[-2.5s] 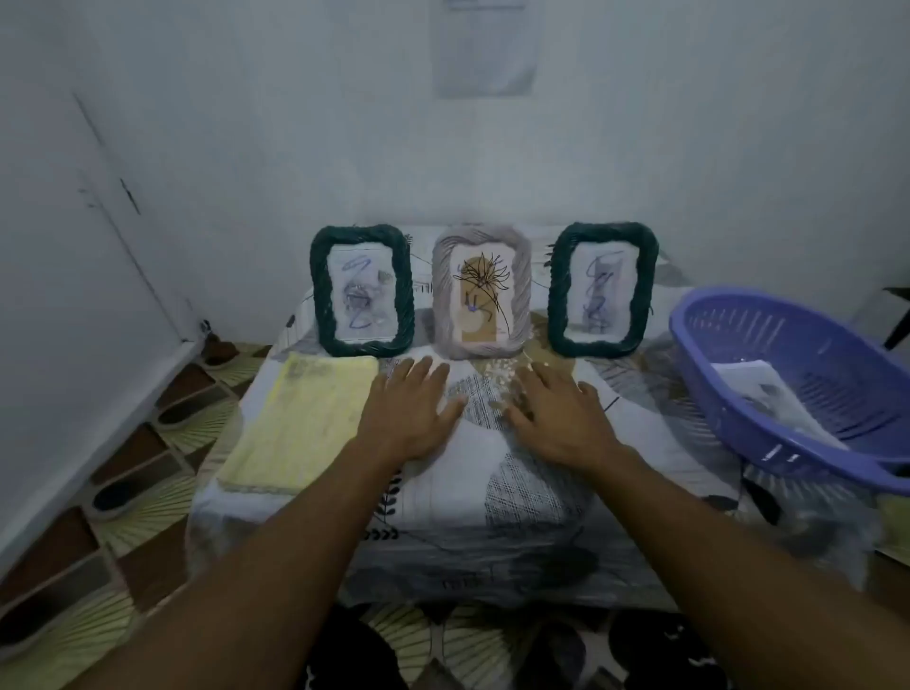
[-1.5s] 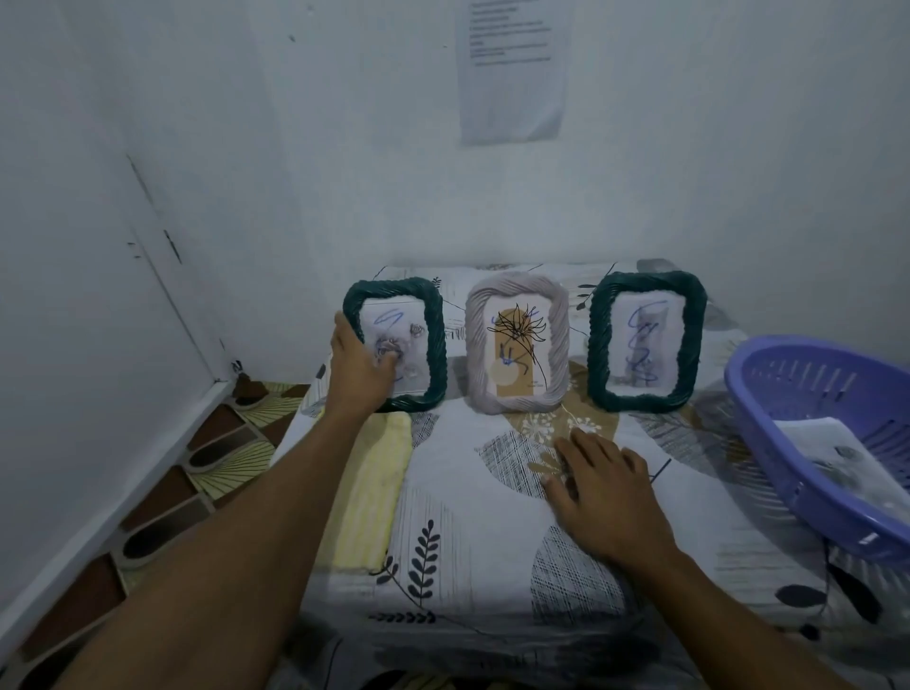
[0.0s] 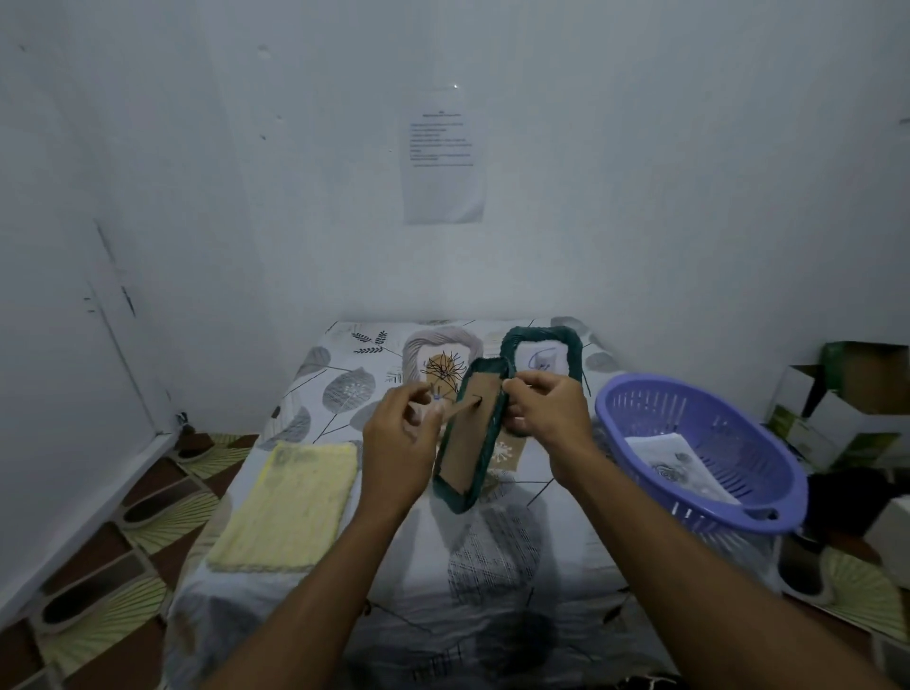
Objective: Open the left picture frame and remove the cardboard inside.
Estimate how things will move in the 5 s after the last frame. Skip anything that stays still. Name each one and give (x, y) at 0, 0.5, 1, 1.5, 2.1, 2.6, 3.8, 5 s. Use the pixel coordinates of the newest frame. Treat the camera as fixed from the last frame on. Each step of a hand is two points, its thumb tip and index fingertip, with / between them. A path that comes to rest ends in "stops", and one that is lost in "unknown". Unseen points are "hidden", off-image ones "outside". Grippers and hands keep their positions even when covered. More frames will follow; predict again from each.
green picture frame: (471, 434) (466, 466) (481, 496) (486, 499) (488, 499) (490, 498) (490, 442) (491, 456)
brown cardboard backing: (468, 432) (465, 470) (480, 496) (487, 498) (488, 497) (490, 496) (489, 445) (491, 456)
left hand: (437, 403)/(432, 387) (453, 424)/(428, 396) (435, 435)/(438, 441) (440, 438)/(447, 443) (445, 439)/(449, 441) (443, 438)/(452, 437) (464, 467)/(448, 416) (458, 493)/(449, 434)
right hand: (507, 387)/(502, 385) (519, 414)/(509, 402) (507, 432)/(512, 427) (513, 431)/(519, 433) (523, 435)/(520, 431) (526, 435)/(524, 430) (515, 489)/(536, 426) (533, 497)/(535, 436)

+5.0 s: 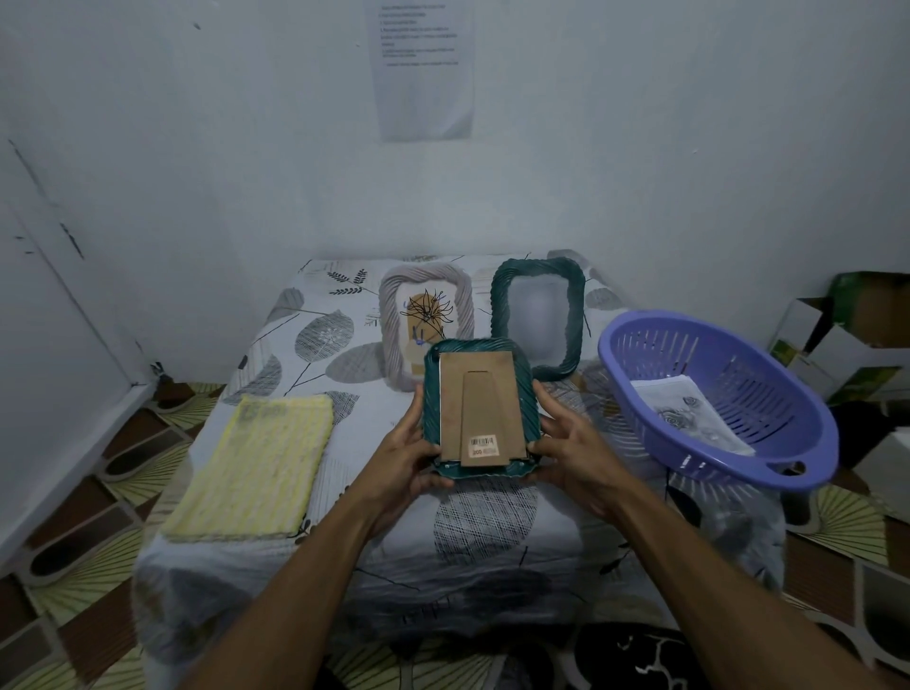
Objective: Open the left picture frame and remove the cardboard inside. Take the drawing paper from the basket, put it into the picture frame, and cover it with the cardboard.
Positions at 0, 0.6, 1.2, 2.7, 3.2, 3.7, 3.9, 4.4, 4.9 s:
green picture frame: (481, 407) (522, 443) (530, 450) (548, 447) (534, 451) (525, 453) (525, 453) (525, 453) (509, 459)
brown cardboard backing: (481, 407) (523, 441) (536, 443) (512, 439) (452, 439) (413, 452) (423, 454) (405, 455) (383, 457)
white paper with gray sketch: hidden hidden hidden (513, 498) (526, 454) (526, 454) (526, 454) (526, 454) (514, 452)
left hand: (443, 449)/(433, 384) (481, 436)/(476, 454) (523, 433)/(520, 427) (473, 431)/(474, 404) (415, 430)/(420, 406) (374, 434)/(386, 418) (416, 435)/(413, 424) (413, 450)/(400, 431) (495, 435)/(473, 424)
right hand: (527, 450)/(530, 383) (577, 424)/(566, 408) (574, 438)/(552, 435) (557, 436)/(551, 423) (549, 445)/(546, 430) (541, 440)/(544, 424) (545, 431)/(546, 421) (539, 431)/(541, 416) (547, 418)/(541, 428)

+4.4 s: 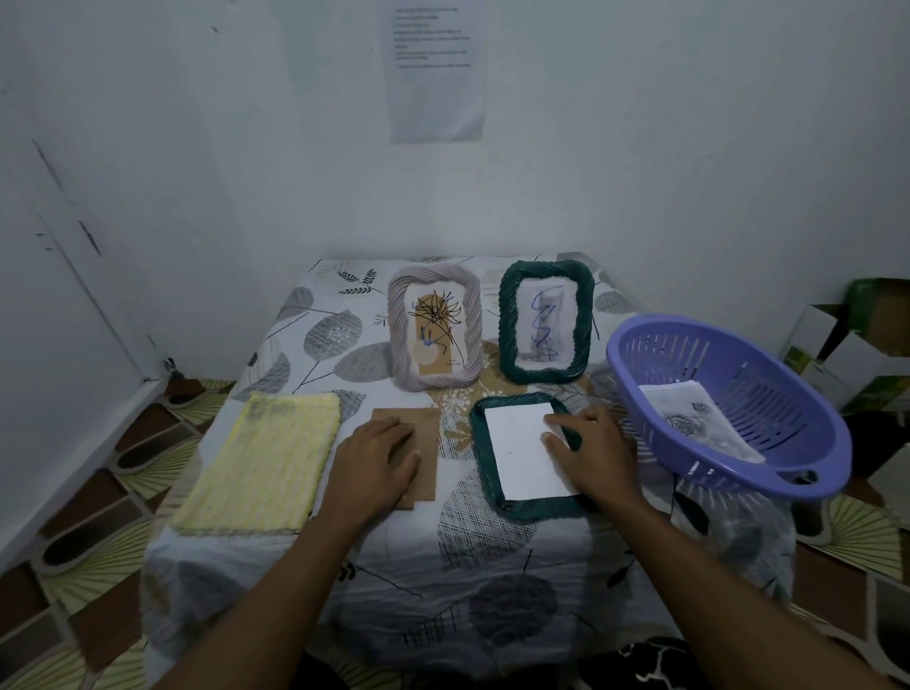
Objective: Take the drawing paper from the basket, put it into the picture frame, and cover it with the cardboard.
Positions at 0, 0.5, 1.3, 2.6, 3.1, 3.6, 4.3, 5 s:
brown cardboard backing: (411, 455) (388, 456) stops
white paper with gray sketch: (529, 451) (520, 454) (502, 443) (647, 445) (636, 446) stops
white paper with line drawing: (698, 421) (698, 421) (698, 421) hidden (671, 402) (674, 398) (713, 355) (519, 453)
left hand: (418, 450)/(407, 431) (501, 436)/(479, 426) (469, 413)/(472, 421) (598, 401)/(605, 426) (627, 383)/(606, 357) (628, 379)/(608, 354) (621, 360)/(608, 346) (487, 428)/(477, 403)
right hand: (546, 434)/(548, 418) (554, 421)/(547, 431) (560, 430)/(544, 412) (634, 399)/(634, 391) (647, 422)/(675, 421) (651, 422)/(674, 424) (687, 330)/(683, 343) (538, 440)/(540, 428)

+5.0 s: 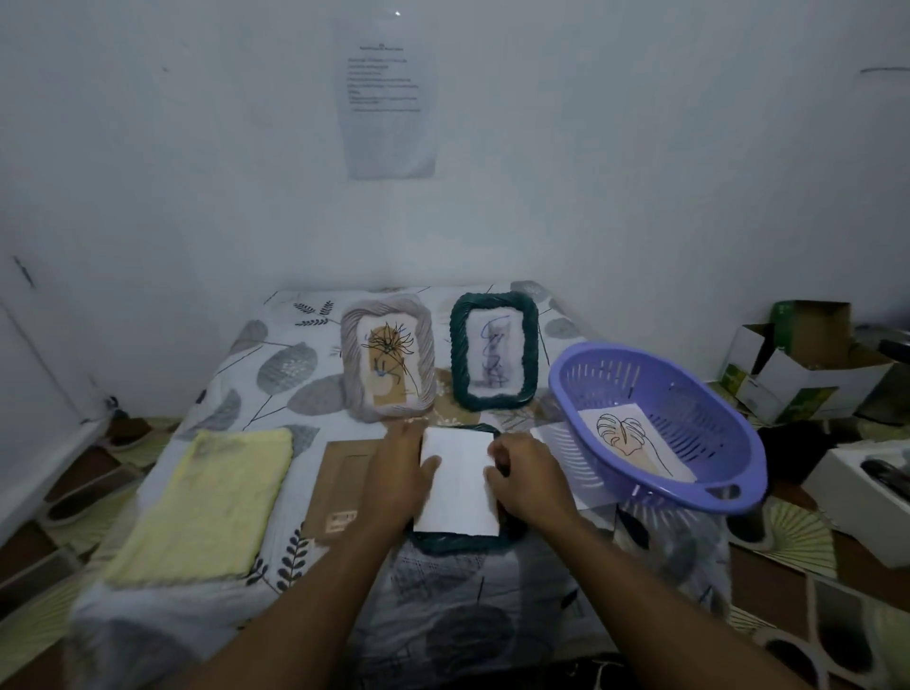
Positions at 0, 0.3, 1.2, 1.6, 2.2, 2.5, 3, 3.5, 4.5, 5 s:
brown cardboard backing: (343, 488) (343, 488) (343, 488) (371, 490) (385, 450) (459, 448) (466, 474) (464, 481) (464, 491) (465, 493)
left hand: (440, 456)/(430, 432) (439, 476)/(432, 458) (434, 475)/(433, 458) (383, 451)/(364, 437) (395, 433)/(369, 423) (446, 423)/(433, 412) (429, 458)/(433, 432) (429, 465)/(433, 437) (433, 480)/(432, 466) (435, 480)/(433, 452)
right hand: (488, 465)/(491, 454) (489, 468)/(488, 456) (490, 468)/(493, 452) (494, 461)/(493, 446) (485, 434)/(487, 423) (487, 429)/(484, 410) (499, 449)/(493, 428) (496, 458)/(491, 435) (490, 474)/(500, 442) (489, 472)/(487, 438)

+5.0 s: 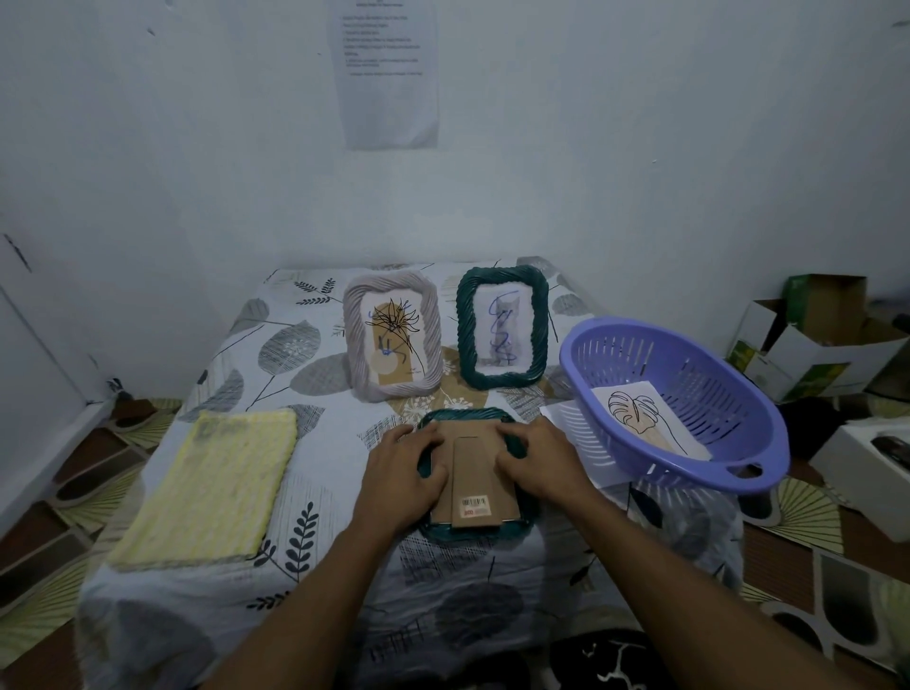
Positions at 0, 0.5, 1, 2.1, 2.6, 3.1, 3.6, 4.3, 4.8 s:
green picture frame: (475, 477) (476, 477) (476, 476) (465, 460) (466, 464) (467, 465) (467, 466) (467, 465) (460, 456)
brown cardboard backing: (473, 472) (474, 473) (474, 472) (465, 458) (466, 461) (467, 462) (467, 463) (467, 462) (465, 436)
left hand: (443, 459)/(440, 432) (443, 460)/(440, 439) (443, 461)/(440, 433) (437, 509)/(419, 492) (434, 513)/(424, 492) (433, 515)/(423, 497) (435, 519)/(428, 498) (437, 505)/(425, 490) (516, 435)/(465, 416)
right hand: (498, 452)/(496, 417) (498, 456)/(509, 418) (497, 451)/(502, 415) (498, 503)/(515, 486) (510, 523)/(513, 490) (506, 526)/(512, 501) (504, 527)/(508, 496) (504, 511)/(508, 485) (533, 415)/(514, 407)

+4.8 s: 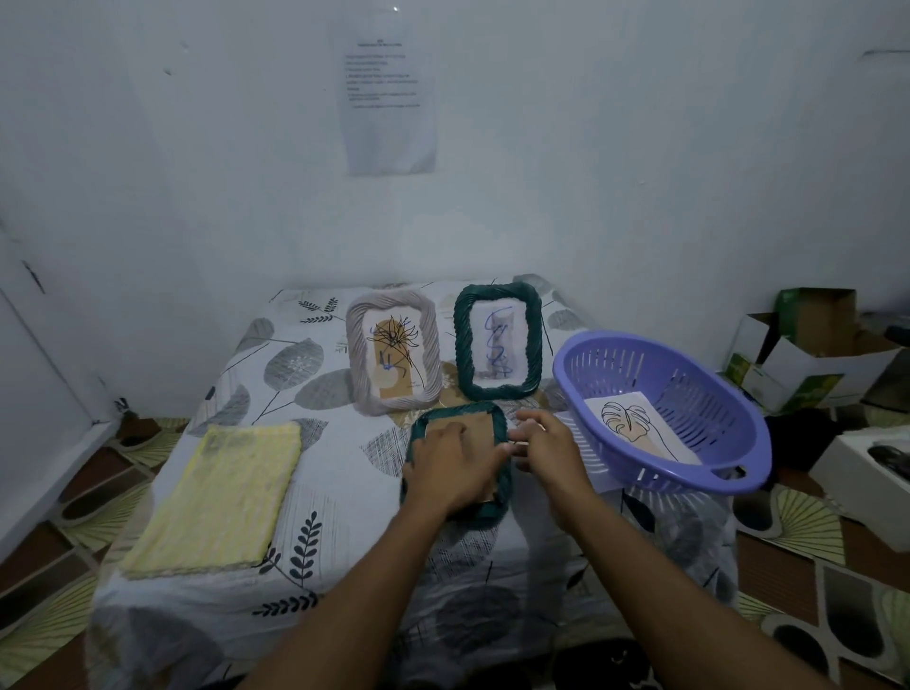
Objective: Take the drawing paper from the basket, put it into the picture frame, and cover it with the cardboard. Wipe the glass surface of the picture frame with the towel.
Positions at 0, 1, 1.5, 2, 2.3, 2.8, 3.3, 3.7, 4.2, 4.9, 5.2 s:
green picture frame: (458, 464) (419, 448) (402, 459) (396, 461) (395, 464) (386, 466) (381, 468) (375, 462) (387, 466) (434, 463) (429, 461)
white paper with line drawing: hidden (420, 445) (400, 454) (392, 456) (393, 459) (384, 462) (378, 464) (372, 458) (386, 461) (444, 460) (442, 458)
yellow towel: (218, 498) (218, 498) (232, 498) (228, 495) (232, 498) (232, 500) (234, 500) (225, 496) (223, 495) (303, 497) (305, 486)
left hand: (511, 442)/(463, 426) (350, 434)/(368, 437) (236, 466)/(210, 444) (214, 444)/(221, 429) (227, 444)/(231, 426) (216, 449)/(210, 430) (216, 447)/(215, 430) (210, 435)/(202, 406) (335, 425)/(347, 408) (457, 521)/(440, 432) (445, 487)/(439, 414)
right hand: (527, 424)/(509, 416) (462, 408)/(454, 400) (430, 410)/(422, 404) (420, 410)/(416, 405) (422, 412)/(416, 407) (407, 414)/(403, 412) (400, 416)/(396, 416) (397, 409)/(391, 409) (416, 410)/(409, 409) (469, 409)/(457, 407) (465, 410)/(451, 408)

